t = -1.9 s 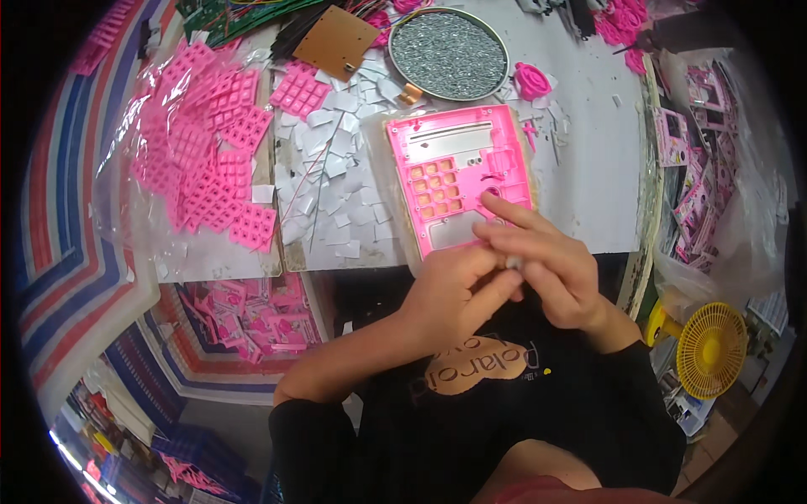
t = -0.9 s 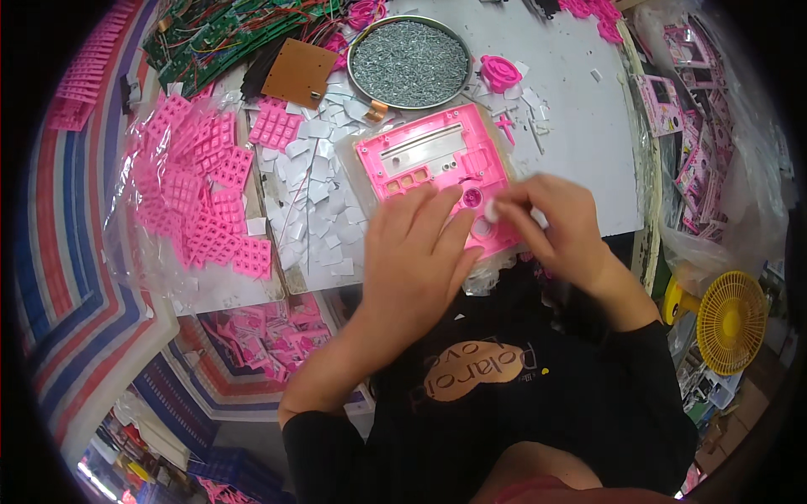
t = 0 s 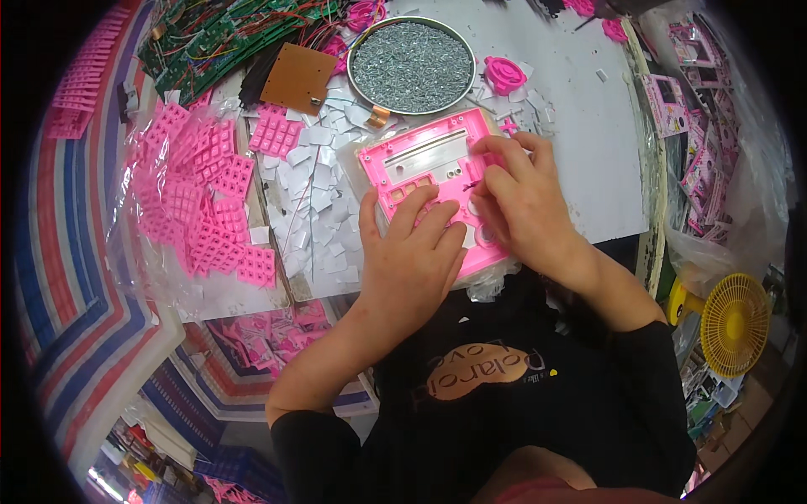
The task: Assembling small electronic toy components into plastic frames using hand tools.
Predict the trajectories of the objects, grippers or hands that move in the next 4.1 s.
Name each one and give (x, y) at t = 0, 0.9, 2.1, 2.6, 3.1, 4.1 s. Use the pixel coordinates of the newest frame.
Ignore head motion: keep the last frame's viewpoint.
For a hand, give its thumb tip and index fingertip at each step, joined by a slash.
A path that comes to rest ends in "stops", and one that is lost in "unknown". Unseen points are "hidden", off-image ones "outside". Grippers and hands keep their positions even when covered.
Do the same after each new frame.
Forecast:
left hand: (456, 254)/(458, 231) (449, 252)/(456, 232) (443, 251)/(462, 222) (452, 248)/(460, 222) (436, 69)/(423, 67) (473, 226)/(471, 209)
right hand: (483, 196)/(486, 184) (498, 228)/(478, 200) (484, 206)/(484, 193) (481, 197)/(479, 174) unknown

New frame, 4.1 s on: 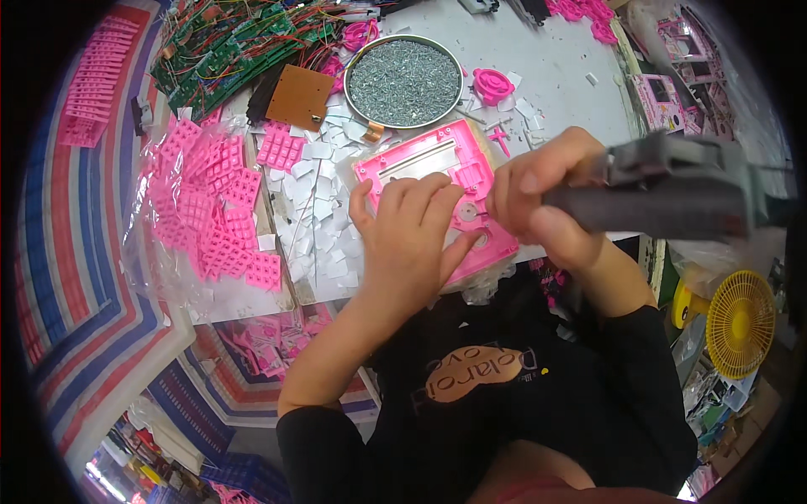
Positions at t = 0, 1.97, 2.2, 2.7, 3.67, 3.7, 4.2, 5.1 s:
grey electric screwdriver: (656, 202) hidden hidden (668, 57) stops
pink button keypad: (262, 270) (432, 252) (429, 246) (430, 255) (417, 235) (416, 235) (408, 223) (413, 224)
brown circuit board with wires: (299, 97) (299, 97) (299, 97) (299, 97) (299, 97) (299, 98) (244, 56) (318, 87)
left hand: (466, 231)/(463, 215) (406, 289)/(409, 268) (413, 267)/(410, 247) (414, 294)/(414, 278) (289, 149)/(270, 136) (292, 136)/(270, 130) (258, 93)/(242, 92) (273, 127)/(262, 83)
right hand: (525, 224)/(533, 175) (452, 223)/(434, 222) (437, 256)/(424, 221) (447, 250)/(434, 232) (429, 304)/(400, 215) (431, 304)/(400, 215) (438, 276)/(405, 204) (385, 107)/(375, 115)

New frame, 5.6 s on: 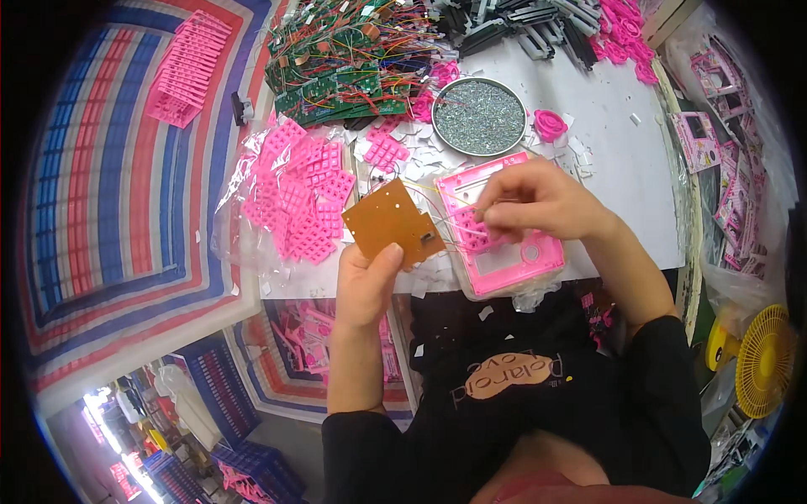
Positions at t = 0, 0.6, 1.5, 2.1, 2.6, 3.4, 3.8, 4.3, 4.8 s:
brown circuit board with wires: (392, 226) (399, 229) (411, 239) (531, 321) (539, 319) (479, 231) (477, 224) (477, 215) (477, 223)
left hand: (392, 246)/(409, 230) (396, 254)/(394, 217) (414, 267)/(415, 227) (515, 340)/(524, 320) (517, 339)/(518, 324) (465, 319)/(473, 295) (486, 291)/(480, 256) (481, 270)/(483, 242) (491, 101)/(479, 101)
right hand: (486, 223)/(481, 220) (488, 242)/(481, 244) (514, 274)/(489, 208) (615, 315)/(597, 249) (553, 330)/(518, 280) (478, 216)/(474, 204) (485, 187)/(473, 153) (510, 263)/(491, 228) (509, 267)/(488, 231)

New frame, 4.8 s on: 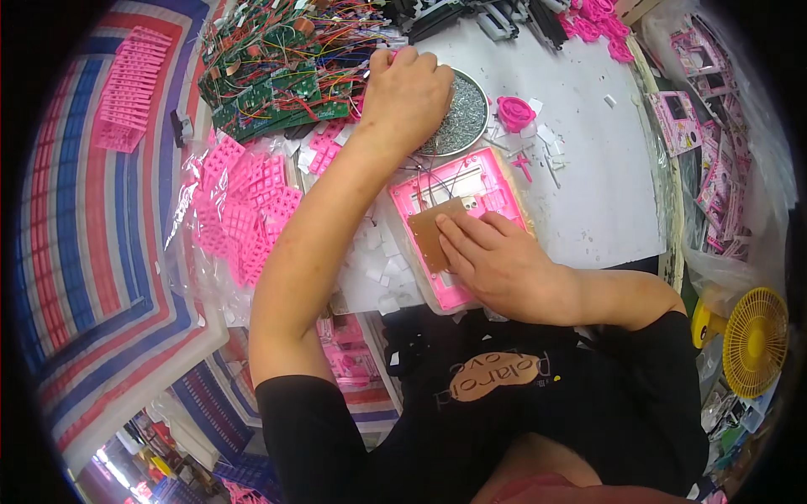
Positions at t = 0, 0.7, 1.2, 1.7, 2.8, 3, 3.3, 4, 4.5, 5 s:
grey electric screwdriver: hidden hidden (594, 99) (577, 180) (574, 174) (635, 172) (642, 205) (584, 231) (615, 200) (594, 217)
left hand: (447, 89)/(433, 90) (451, 256)/(448, 255) (448, 257)/(447, 254) (447, 257)/(444, 256) (450, 259)/(446, 254) (454, 250)/(451, 243) (472, 243)/(468, 234) (427, 111)/(422, 116) (435, 252)/(436, 244) (442, 265)/(436, 261)
right hand: (478, 273)/(452, 237) outside (484, 182)/(456, 95) (432, 260)/(429, 209) (437, 215)/(444, 187) (486, 236)/(475, 172) (523, 255)/(512, 188) (450, 283)/(453, 244) (463, 280)/(461, 228) (446, 291)/(448, 234)

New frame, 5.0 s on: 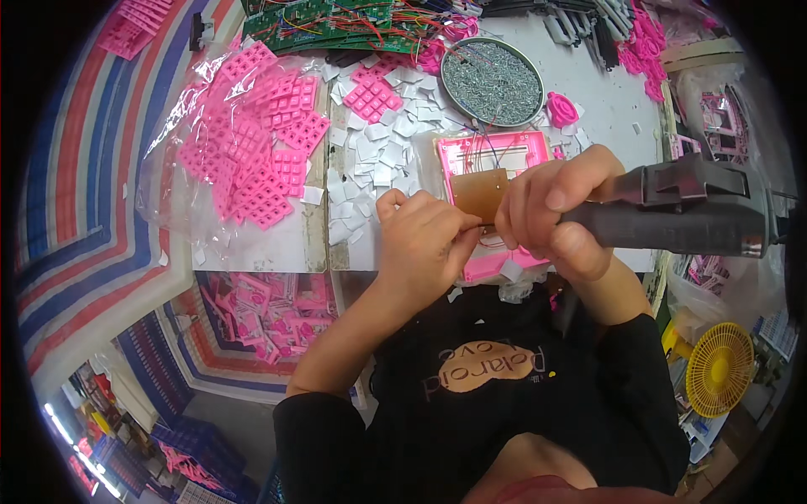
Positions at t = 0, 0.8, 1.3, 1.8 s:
grey electric screwdriver: (662, 214) (572, 120) hidden hidden
left hand: (471, 234)/(469, 228) (497, 282)/(496, 271) (470, 245)/(469, 240) (475, 256)/(471, 251)
right hand: (567, 243)/(565, 189) (449, 175)/(459, 139) (501, 254)/(497, 218) (490, 246)/(484, 232)

